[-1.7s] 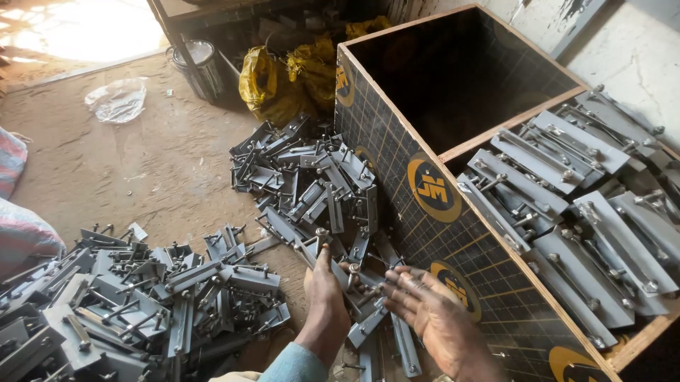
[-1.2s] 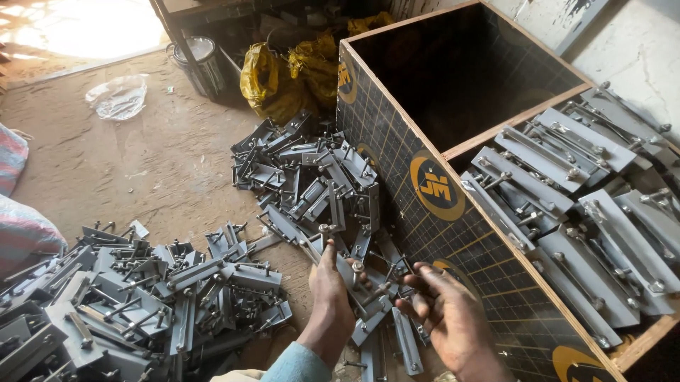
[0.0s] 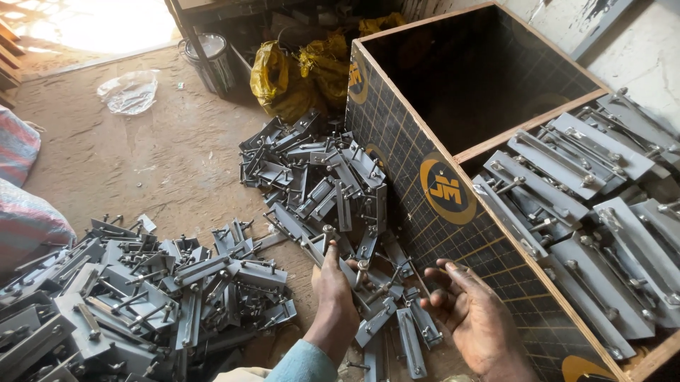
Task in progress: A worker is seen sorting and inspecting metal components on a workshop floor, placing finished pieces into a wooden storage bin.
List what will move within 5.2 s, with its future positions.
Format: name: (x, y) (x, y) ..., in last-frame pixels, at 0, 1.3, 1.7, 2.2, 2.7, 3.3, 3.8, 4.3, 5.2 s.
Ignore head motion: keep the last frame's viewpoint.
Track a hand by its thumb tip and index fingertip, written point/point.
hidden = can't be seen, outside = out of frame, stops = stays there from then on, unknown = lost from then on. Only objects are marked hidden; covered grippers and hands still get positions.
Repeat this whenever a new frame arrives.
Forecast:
grey angle bracket with bolts: (345, 270) (356, 276) (384, 264) (481, 217) (582, 232) (578, 244) (513, 239) (430, 250) (373, 283)
left hand: (329, 246)/(331, 258) (331, 241)/(347, 259) (366, 232)/(395, 248) (389, 244)/(403, 242) (391, 244)/(399, 250) (395, 243)/(396, 251) (401, 241)/(407, 245) (412, 251)/(408, 230) (361, 246)/(365, 247)
right hand: (453, 269)/(439, 264) (402, 292)/(398, 282) (427, 284)/(409, 268) (510, 252)/(500, 247) (604, 263)/(609, 246) (594, 281)/(607, 258) (535, 276)/(543, 276) (465, 276)/(460, 254) (408, 292)/(402, 283)

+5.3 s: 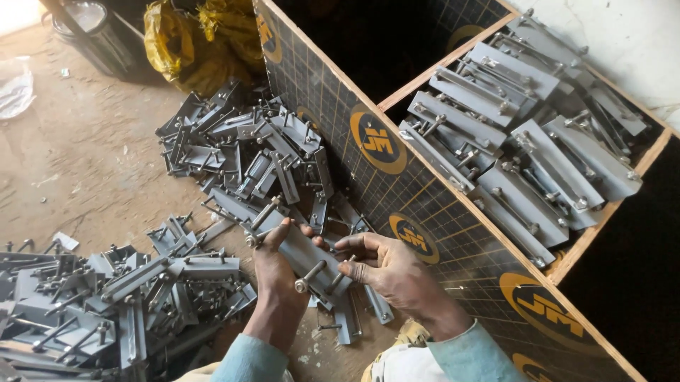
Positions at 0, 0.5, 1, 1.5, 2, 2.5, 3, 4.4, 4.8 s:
grey angle bracket with bolts: (302, 255) (306, 256) (335, 260) (360, 259) (370, 248) (373, 229) (169, 246) (81, 354) (81, 354)
grey angle bracket with bolts: (343, 243) (343, 243) (343, 243) (343, 243) (343, 243) (343, 243) (343, 243) (343, 243) (327, 275)
left hand: (287, 221)/(293, 221) (287, 222)/(298, 219) (344, 234)/(354, 239) (359, 280)/(360, 237) (362, 276)/(370, 257) (360, 263)/(360, 248) (178, 213)/(140, 223) (334, 298)/(341, 268) (334, 280)/(331, 277)
right hand: (340, 268)/(332, 249) (335, 265)/(330, 256) (363, 234)/(358, 216) (379, 221)/(371, 227) (378, 220)/(370, 218) (388, 215)/(381, 209) (397, 203)/(381, 206) (386, 198)/(373, 198) (391, 204)/(378, 203)

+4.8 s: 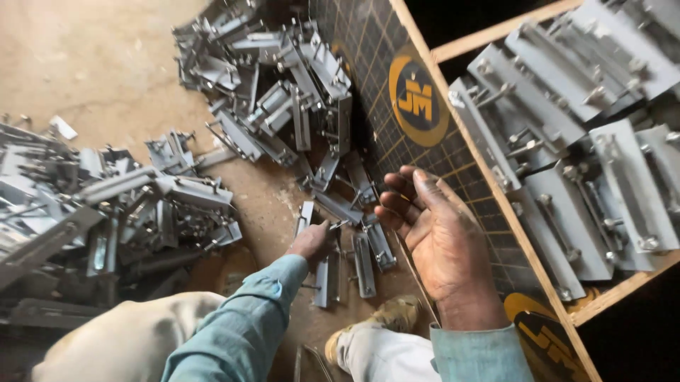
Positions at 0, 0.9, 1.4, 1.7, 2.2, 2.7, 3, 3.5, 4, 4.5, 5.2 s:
grey angle bracket with bolts: (325, 232) (363, 208) (335, 198) (334, 193) (327, 212) (329, 216) (325, 227) (332, 237) (329, 233) (318, 221) (321, 221)
left hand: (331, 239)/(329, 235) (331, 239)/(336, 212) (339, 204)/(335, 197) (322, 172)/(331, 196) (311, 170)/(341, 183) (312, 170)/(343, 187) (310, 169)/(343, 187) (355, 201)/(350, 202) (345, 192)/(345, 190) (327, 174)/(331, 179) (328, 176)/(332, 179)
right hand: (422, 177)/(406, 172) (437, 228)/(413, 177) (348, 204)/(345, 187) (359, 205)/(356, 182) (363, 200)/(360, 186) (361, 199)/(361, 187) (365, 198)/(362, 187) (375, 198)/(372, 190) (365, 206)/(375, 181) (389, 195)/(380, 181) (391, 191)/(385, 170)

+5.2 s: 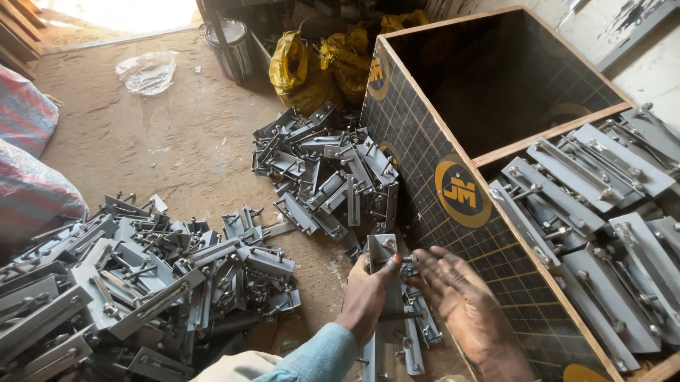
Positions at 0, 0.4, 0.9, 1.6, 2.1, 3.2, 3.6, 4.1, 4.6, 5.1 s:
grey angle bracket with bolts: (387, 290) (387, 287) (384, 283) (383, 283) (386, 285) (390, 299) stops
left hand: (398, 254)/(395, 256) (399, 253)/(390, 249) (394, 253)/(390, 252) (395, 252)/(391, 250) (397, 252)/(395, 260) (396, 284)/(403, 272) (400, 284)/(401, 275) (399, 279)/(399, 274) (401, 281)/(399, 275) (408, 282)/(405, 277)
right hand: (444, 266)/(433, 249) (434, 267)/(422, 252) (465, 261)/(452, 263) (438, 268)/(428, 249) (445, 264)/(435, 255) (398, 289)/(399, 253) (400, 287)/(409, 240) (402, 290)/(396, 261) (408, 286)/(397, 294) (407, 280)/(402, 258)

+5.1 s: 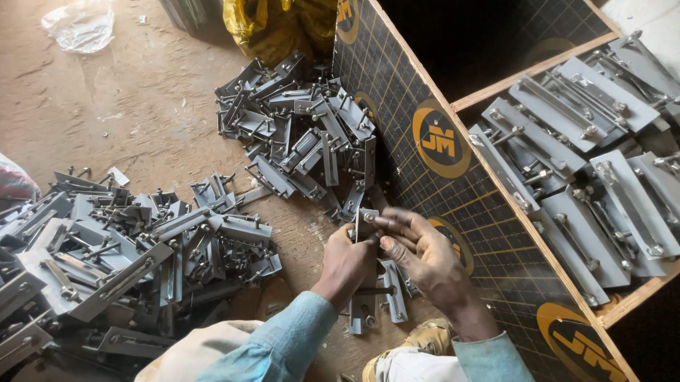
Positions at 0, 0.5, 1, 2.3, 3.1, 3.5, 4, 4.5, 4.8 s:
grey angle bracket with bolts: (364, 263) (362, 264) (359, 255) (354, 243) (345, 233) (348, 236) (344, 233) (336, 231) (332, 229)
left hand: (385, 241)/(382, 235) (377, 232)/(373, 234) (372, 224)/(369, 220) (357, 203)/(357, 210) (335, 194)/(349, 207) (339, 197)/(346, 206) (333, 193)/(342, 204) (318, 188)/(336, 201) (312, 185)/(333, 201)
right hand: (381, 239)/(376, 216) (375, 253)/(374, 207) (392, 241)/(381, 237) (385, 245)/(384, 239) (383, 237)/(379, 247) (381, 249)/(372, 247) (385, 234)/(381, 239) (384, 245)/(378, 225) (383, 239)/(372, 221)

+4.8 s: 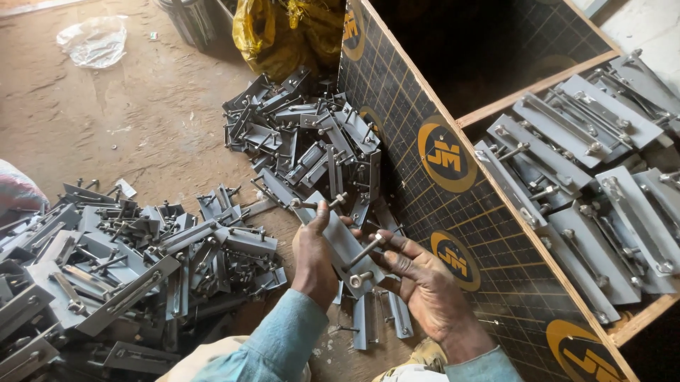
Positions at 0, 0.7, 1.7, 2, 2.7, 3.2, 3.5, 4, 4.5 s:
grey angle bracket with bolts: (340, 244) (343, 245) (358, 252) (352, 245) (354, 252) (357, 255) (353, 249) (359, 259) (360, 258)
left hand: (320, 200)/(341, 215) (325, 203)/(326, 220) (354, 212)/(357, 215) (344, 202)/(347, 213) (348, 209)/(357, 220) (354, 216)/(359, 216) (347, 207)/(350, 213) (359, 218)/(362, 222) (356, 218)/(361, 222)
right hand: (391, 254)/(379, 236) (383, 257)/(371, 232) (386, 253)/(382, 248) (393, 251)/(382, 244) (391, 253)/(380, 247) (386, 261)/(378, 256) (391, 258)/(379, 240) (384, 260)/(374, 254) (393, 254)/(376, 254)

